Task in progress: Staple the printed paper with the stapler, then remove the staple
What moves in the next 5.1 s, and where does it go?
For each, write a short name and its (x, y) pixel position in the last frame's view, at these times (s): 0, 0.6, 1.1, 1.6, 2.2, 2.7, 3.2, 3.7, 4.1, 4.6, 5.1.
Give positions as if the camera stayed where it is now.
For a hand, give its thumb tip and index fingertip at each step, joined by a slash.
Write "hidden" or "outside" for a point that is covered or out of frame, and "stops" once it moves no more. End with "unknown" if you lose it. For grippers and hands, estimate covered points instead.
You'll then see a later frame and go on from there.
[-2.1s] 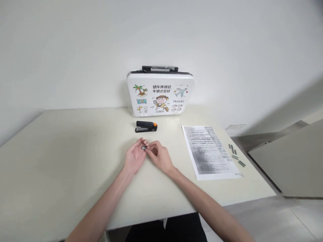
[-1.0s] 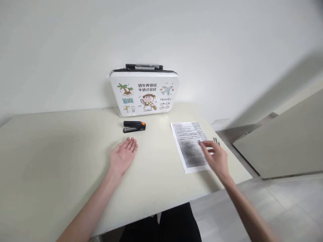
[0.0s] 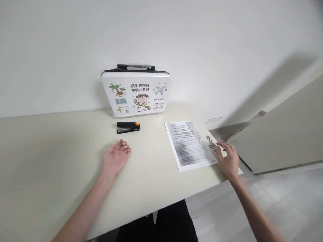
printed paper: (189, 145) (184, 149) (164, 174) (134, 185) (134, 182) (133, 181) (126, 187) stops
bunch of staple strips: (211, 143) (211, 143) (211, 143) (211, 143) (211, 143) (201, 134) (163, 131) (150, 133) (148, 132) (147, 132) (151, 133)
left hand: (120, 145)/(120, 141) (120, 145)/(120, 143) (132, 150)/(131, 149) (121, 170)/(116, 157) (118, 167)/(115, 155) (119, 168)/(117, 158) (118, 169)/(118, 161) stops
right hand: (218, 147)/(216, 144) (176, 159)/(175, 147) (155, 189)/(153, 170) (115, 208)/(119, 181) (206, 167)/(215, 155) (196, 133)/(200, 129) (162, 132)/(159, 128) (152, 129)/(152, 127) (143, 134)/(150, 129) (144, 132)/(146, 131) (150, 129)/(151, 130)

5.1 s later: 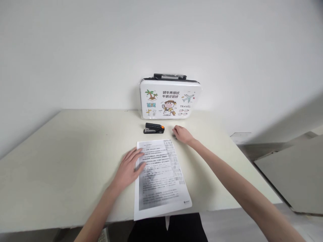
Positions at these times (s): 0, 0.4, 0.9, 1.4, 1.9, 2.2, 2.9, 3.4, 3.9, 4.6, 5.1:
black stapler with orange button: (154, 128) (154, 128) (154, 128) (154, 128) (154, 128) (154, 128) (153, 128) (159, 129) (202, 162) stops
bunch of staple strips: (175, 134) (173, 135) (175, 133) (182, 134) (181, 136) (175, 131) (169, 133) stops
right hand: (174, 130)/(174, 132) (172, 134)/(173, 134) (173, 132)/(175, 134) (178, 126)/(179, 134) (179, 129)/(178, 132) (173, 124)/(174, 128) (161, 127)/(162, 123) (161, 132)/(160, 126) (207, 166)/(202, 159) (207, 165)/(205, 157) (207, 166)/(205, 158)

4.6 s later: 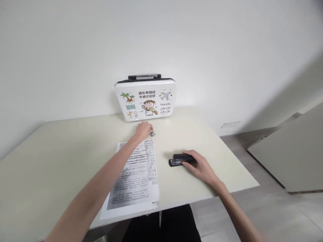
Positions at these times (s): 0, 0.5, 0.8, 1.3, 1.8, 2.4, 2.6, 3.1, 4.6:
silver staple strip: hidden (160, 136) (165, 152) (165, 160) (164, 158) (158, 160) (156, 160) (151, 161) (161, 165)
left hand: (153, 131)/(152, 132) (160, 134)/(160, 136) (164, 150)/(167, 155) (164, 160)/(167, 162) (164, 158)/(166, 159) (175, 163)/(173, 162) (168, 163)/(168, 161) (154, 165)/(157, 161) (159, 167)/(162, 159)
right hand: (184, 162)/(183, 154) (185, 163)/(183, 155) (185, 163)/(183, 155) (196, 152)/(189, 152) (195, 152)/(189, 150) (189, 157)/(187, 155) (189, 157)/(187, 156) (189, 157)/(187, 156) (166, 168)/(164, 165)

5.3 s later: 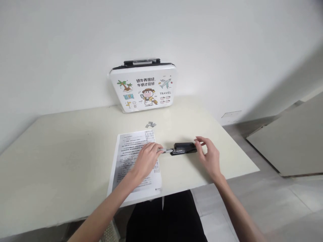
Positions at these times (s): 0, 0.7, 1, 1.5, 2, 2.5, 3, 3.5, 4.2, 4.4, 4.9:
black stapler with orange button: (184, 148) (185, 148) (183, 152) (184, 151) (182, 154) (183, 162) (184, 163) (176, 166) stops
printed paper: (135, 165) (135, 165) (135, 165) (135, 165) (135, 164) (143, 167) (149, 164) (149, 164) (151, 163) stops
left hand: (163, 150)/(163, 151) (164, 156)/(164, 155) (170, 160)/(169, 158) (174, 156)/(172, 148) (150, 204)/(154, 177) (155, 192)/(169, 181) (172, 200)/(173, 174) (178, 179)/(172, 153) (179, 180)/(174, 155) stops
right hand: (198, 142)/(196, 138) (192, 147)/(191, 142) (188, 153)/(187, 147) (188, 153)/(187, 148) (189, 155)/(187, 150) (188, 163)/(186, 157) (189, 161)/(185, 156) (169, 155)/(165, 150) stops

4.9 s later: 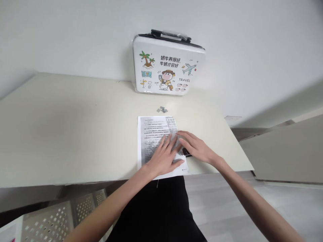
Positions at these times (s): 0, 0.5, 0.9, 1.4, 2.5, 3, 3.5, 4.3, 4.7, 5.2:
black stapler with orange button: (187, 151) (184, 152) (187, 151) (184, 152) (186, 152) (201, 149) (203, 148) (208, 145) (212, 145) (215, 144)
printed paper: (160, 145) (160, 145) (160, 145) (160, 146) (155, 146) (154, 146) (155, 147) (161, 147) (172, 146) (191, 139)
left hand: (185, 162)/(183, 142) (186, 161)/(184, 142) (185, 162)/(184, 142) (185, 162)/(183, 142) (180, 162)/(177, 140) (150, 157)/(151, 137) (139, 163)/(142, 142) (146, 163)/(149, 141) (157, 161)/(159, 140) (181, 153)/(181, 134)
right hand: (181, 140)/(175, 135) (180, 141)/(175, 136) (181, 140)/(176, 136) (179, 141)/(175, 136) (185, 147)/(178, 140) (202, 153)/(203, 147) (205, 151)/(205, 146) (209, 147)/(211, 144) (212, 146)/(215, 144) (216, 148)/(220, 144)

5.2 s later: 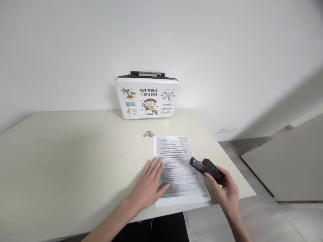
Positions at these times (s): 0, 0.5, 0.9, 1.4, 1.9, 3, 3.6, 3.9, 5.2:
black stapler with orange button: (207, 170) (206, 173) (188, 160) (150, 150) (151, 150) (146, 151) (149, 150) (152, 148) (158, 144)
printed paper: (178, 168) (204, 155) (202, 157) stops
left hand: (169, 186)/(167, 162) (198, 170)/(194, 153) (165, 157)/(167, 152) (128, 141)/(129, 145) (125, 139)/(127, 143) (127, 139)/(135, 143) (130, 144)/(133, 144) (127, 143)/(130, 143) (130, 144)/(133, 141)
right hand: (208, 175)/(213, 170) (205, 177)/(211, 172) (189, 165)/(192, 159) (150, 153)/(152, 147) (161, 143)/(158, 145) (155, 156)/(148, 154) (157, 154)/(149, 154) (157, 152)/(154, 150) (157, 147)/(162, 144)

